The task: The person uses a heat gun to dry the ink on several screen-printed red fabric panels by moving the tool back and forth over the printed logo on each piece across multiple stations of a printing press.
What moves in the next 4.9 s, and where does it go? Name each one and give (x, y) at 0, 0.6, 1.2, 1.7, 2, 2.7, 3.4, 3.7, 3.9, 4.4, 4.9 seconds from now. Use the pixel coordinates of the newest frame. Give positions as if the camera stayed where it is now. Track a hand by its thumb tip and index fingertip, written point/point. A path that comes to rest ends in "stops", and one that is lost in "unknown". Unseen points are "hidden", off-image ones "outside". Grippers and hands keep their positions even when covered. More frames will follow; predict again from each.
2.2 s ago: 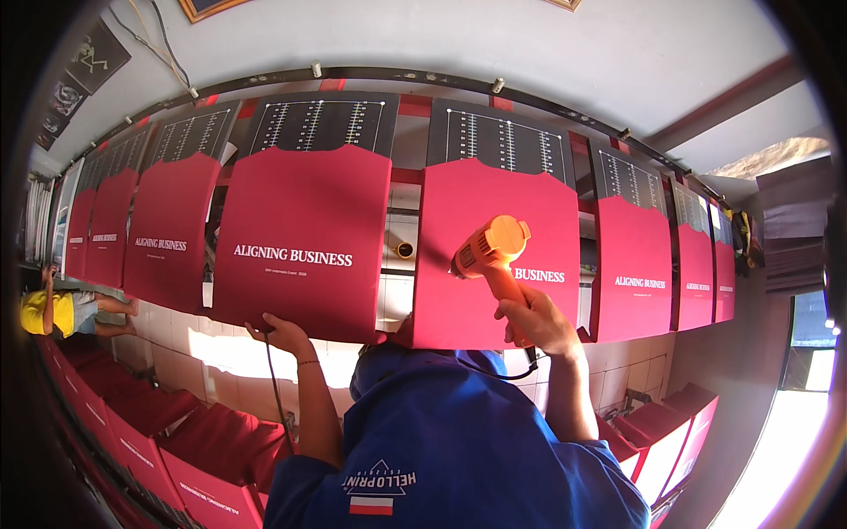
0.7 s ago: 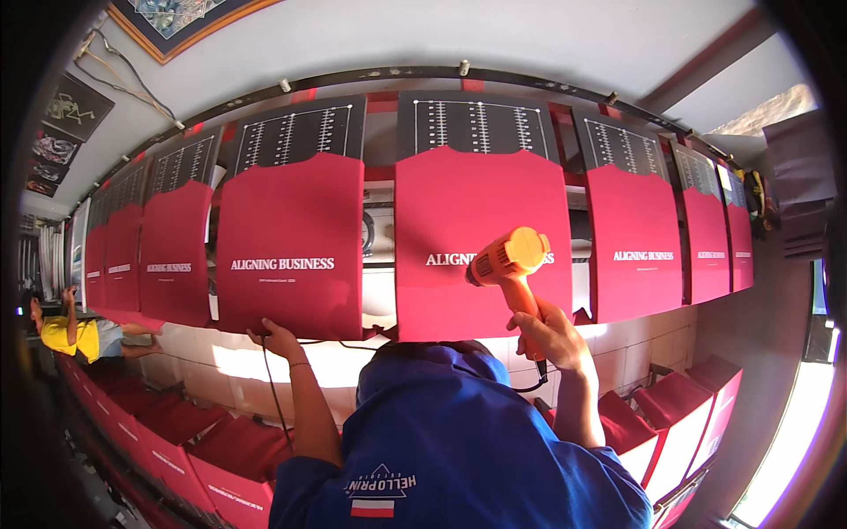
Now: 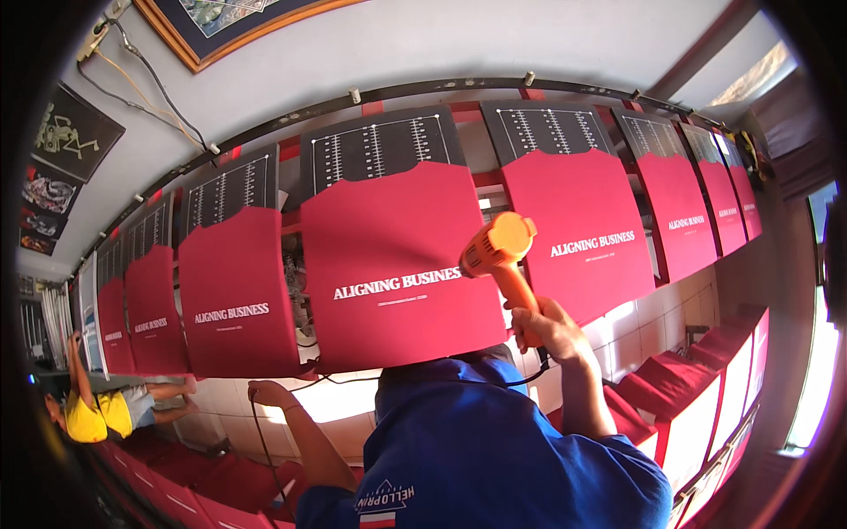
orange heat gun: (503, 254) (491, 259) (490, 261) (470, 260) (454, 266) (432, 268) (402, 272) (383, 277) (378, 277) (355, 281) (338, 281)
black power cord: (259, 431) (256, 409) (254, 420) (257, 420) (261, 416) (259, 423) (261, 417) (241, 422) stops
left hand: (247, 383)/(257, 385) (239, 361)/(257, 363) (239, 362)/(254, 366) (239, 363)/(254, 361) (240, 364)/(253, 365) (240, 363)/(253, 363) (240, 364)/(251, 364) (223, 369)/(234, 369) (217, 366)/(229, 366) stops
right hand: (515, 309)/(509, 312) (487, 309)/(485, 312) (494, 315)/(492, 316) (479, 314)/(477, 316) (470, 317)/(474, 327) (448, 322)/(453, 330) (414, 328)/(421, 333) (399, 328)/(407, 337) (390, 331)/(396, 335) (370, 335)/(377, 334) (351, 336)/(361, 336)

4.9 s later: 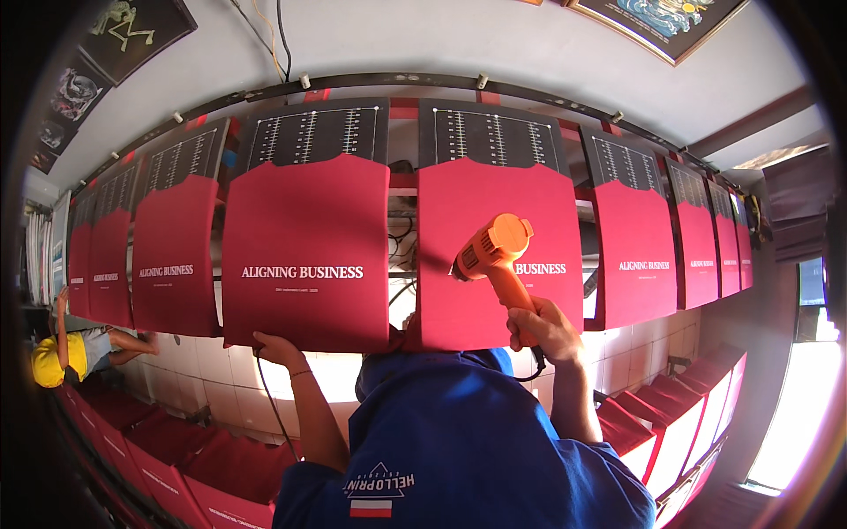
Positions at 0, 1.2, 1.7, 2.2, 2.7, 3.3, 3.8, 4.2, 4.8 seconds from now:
orange heat gun: (496, 257) (538, 279) (567, 282) (444, 277) (364, 259) (351, 264) (332, 263) (322, 261) (283, 261)
black power cord: (269, 394) (266, 395) (261, 398) (231, 410) (178, 397) (183, 374) (183, 377) stops
left hand: (254, 329)/(261, 331) (253, 328)/(261, 327) (250, 330)/(262, 333) (212, 357)/(224, 362) (173, 341)/(185, 342) (171, 322)/(183, 324) stops
right hand: (510, 311)/(506, 313) (548, 329)/(539, 328) (573, 328)/(560, 327) (461, 333)/(460, 342) (361, 315)/(364, 320) (351, 319)/(357, 324) (331, 319)/(340, 318) (322, 319)/(333, 323) (288, 317)/(300, 325)

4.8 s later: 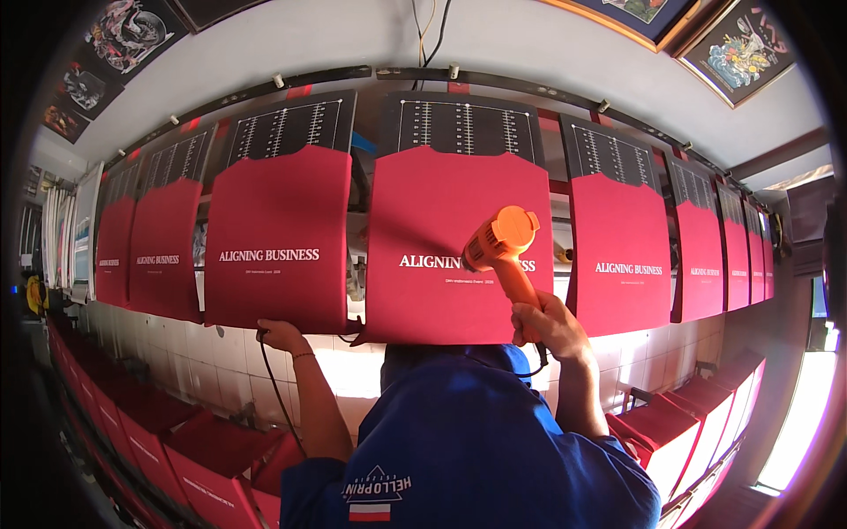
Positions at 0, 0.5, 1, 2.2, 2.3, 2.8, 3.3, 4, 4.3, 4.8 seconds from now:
orange heat gun: (503, 250) (484, 247) (460, 243) (426, 246) (441, 252) (511, 274) (500, 279) (303, 240) (299, 245) (292, 246)
black power cord: (274, 384) (271, 386) (258, 382) (253, 377) (254, 378) (248, 376) (221, 384) (165, 352) stops
left hand: (257, 319)/(266, 323) (259, 318)/(266, 324) (246, 319)/(255, 325) (243, 317)/(251, 320) (244, 318)/(251, 322) (240, 316)/(249, 319) (212, 332)/(225, 334) (160, 305)/(175, 313) stops
right hand: (515, 306)/(515, 315) (497, 304)/(498, 313) (471, 299)/(475, 312) (436, 306)/(440, 316) (452, 312)/(455, 322) (507, 329)/(504, 333) (499, 330)/(496, 335) (292, 290)/(301, 298) (289, 294)/(299, 303) (286, 295)/(296, 296)

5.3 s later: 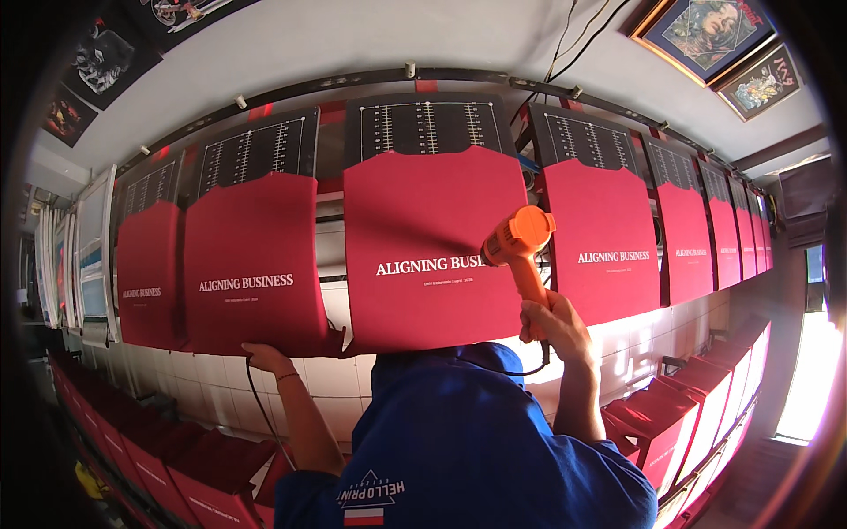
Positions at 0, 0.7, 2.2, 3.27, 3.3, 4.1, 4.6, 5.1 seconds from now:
orange heat gun: (520, 249) (500, 248) (428, 254) (387, 258) (388, 257) (454, 276) (507, 276) (338, 274)
black power cord: (257, 397) (262, 399) (231, 394) (235, 397) (235, 398) (231, 396) (230, 394) (196, 395)
left hand: (242, 341)/(255, 337) (242, 341)/(257, 339) (218, 337)/(216, 352) (219, 340)/(219, 350) (219, 339)/(219, 350) (218, 338)/(220, 349) (218, 337)/(225, 347) (185, 346)/(191, 356)
right hand: (529, 302)/(523, 306) (511, 304)/(509, 312) (437, 312)/(440, 321) (399, 314)/(406, 325) (399, 314)/(406, 325) (462, 334)/(461, 337) (502, 329)/(498, 335) (348, 332)/(355, 346)

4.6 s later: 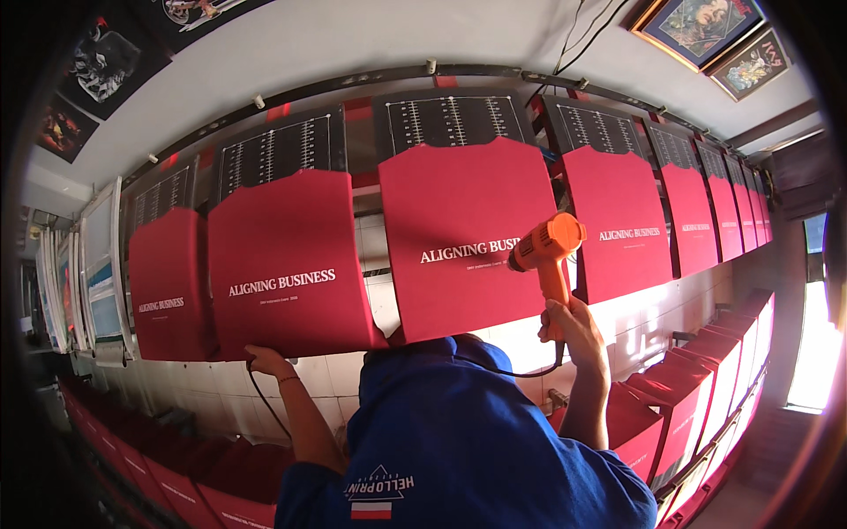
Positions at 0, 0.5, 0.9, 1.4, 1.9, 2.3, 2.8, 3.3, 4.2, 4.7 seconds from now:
orange heat gun: (549, 254) (395, 262) (327, 262) (316, 270) (308, 274) (310, 269) (282, 274) (266, 276) (245, 278) (230, 283)
black power cord: (263, 399) (226, 405) (176, 390) (183, 395) (185, 395) (183, 395) (186, 395) (184, 399) (169, 397) (169, 395)
left hand: (247, 342)/(254, 352) (211, 355)/(217, 365) (171, 350)/(182, 370) (169, 348)/(185, 352) (170, 349)/(185, 351) (170, 348)/(184, 350) (169, 349)/(183, 349) (169, 348)/(185, 349) (156, 350)/(157, 363) (151, 348)/(153, 356)
right hand: (550, 302)/(544, 309) (412, 316)/(417, 330) (325, 315)/(334, 322) (317, 320)/(324, 329) (314, 323)/(322, 327) (310, 325)/(318, 329) (287, 327)/(297, 336) (273, 327)/(285, 335) (248, 327)/(259, 332) (235, 329)/(246, 334)

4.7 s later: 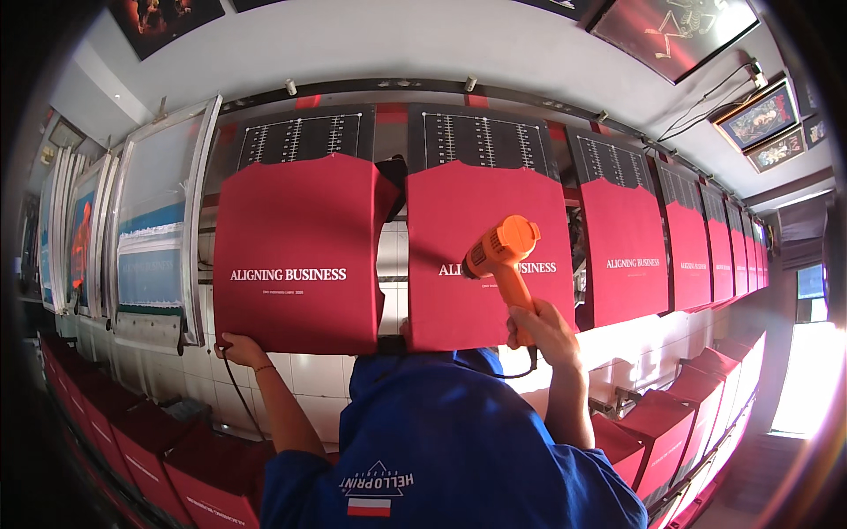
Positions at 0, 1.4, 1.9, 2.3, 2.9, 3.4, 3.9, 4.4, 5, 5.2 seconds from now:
orange heat gun: (504, 258) (511, 254) (531, 280) (565, 279) (404, 282) (221, 264) (200, 257) (205, 256) (223, 254) (227, 254)
left hand: (222, 332)/(218, 342) (222, 331)/(214, 341) (222, 330)/(215, 340) (221, 327)/(213, 339) (223, 333)/(220, 340) (234, 338)/(236, 341) (238, 337)/(244, 343) stops
right hand: (514, 307)/(510, 314) (513, 304)/(510, 315) (538, 327)/(532, 333) (564, 323)/(558, 330) (425, 335)/(427, 343) (242, 302)/(260, 310) (217, 289)/(231, 297) (221, 289)/(234, 296) (238, 290)/(250, 297) (244, 293)/(255, 300)

